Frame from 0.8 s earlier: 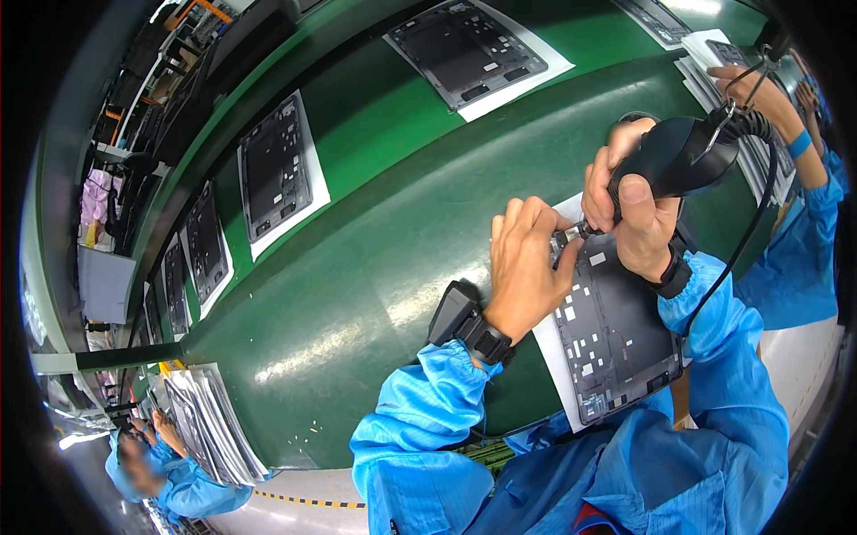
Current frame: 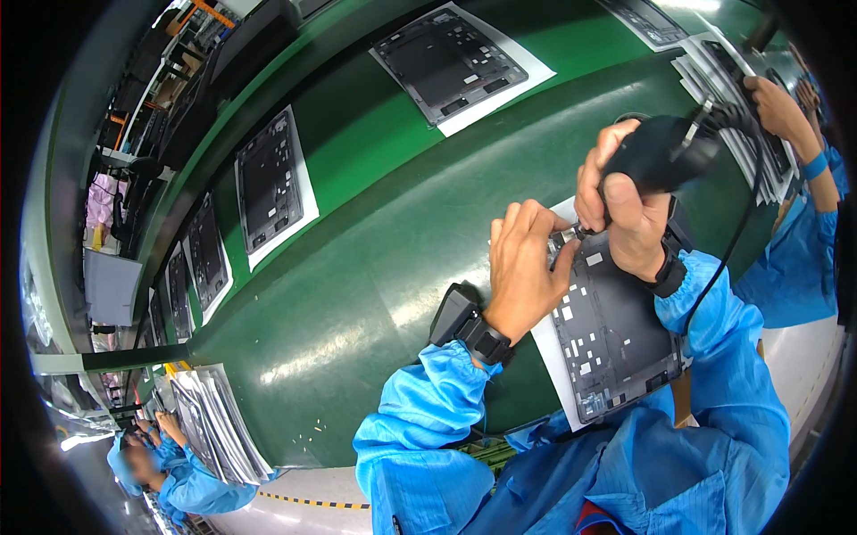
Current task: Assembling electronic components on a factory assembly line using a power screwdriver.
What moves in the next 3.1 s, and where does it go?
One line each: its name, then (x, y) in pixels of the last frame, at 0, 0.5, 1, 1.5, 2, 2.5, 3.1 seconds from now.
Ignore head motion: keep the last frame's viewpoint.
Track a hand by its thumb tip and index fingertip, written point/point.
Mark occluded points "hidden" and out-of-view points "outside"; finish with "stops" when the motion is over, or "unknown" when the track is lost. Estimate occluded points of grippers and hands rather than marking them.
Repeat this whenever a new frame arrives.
black electric screwdriver: (652, 160) (730, 107) (722, 109) (745, 120) (632, 156) (629, 159) (642, 157)
right hand: (606, 174)/(597, 152) (714, 98)/(695, 90) (700, 99)/(685, 98) (732, 109)/(704, 88) (585, 176)/(570, 153) (592, 184)/(569, 155) (599, 175)/(582, 145)

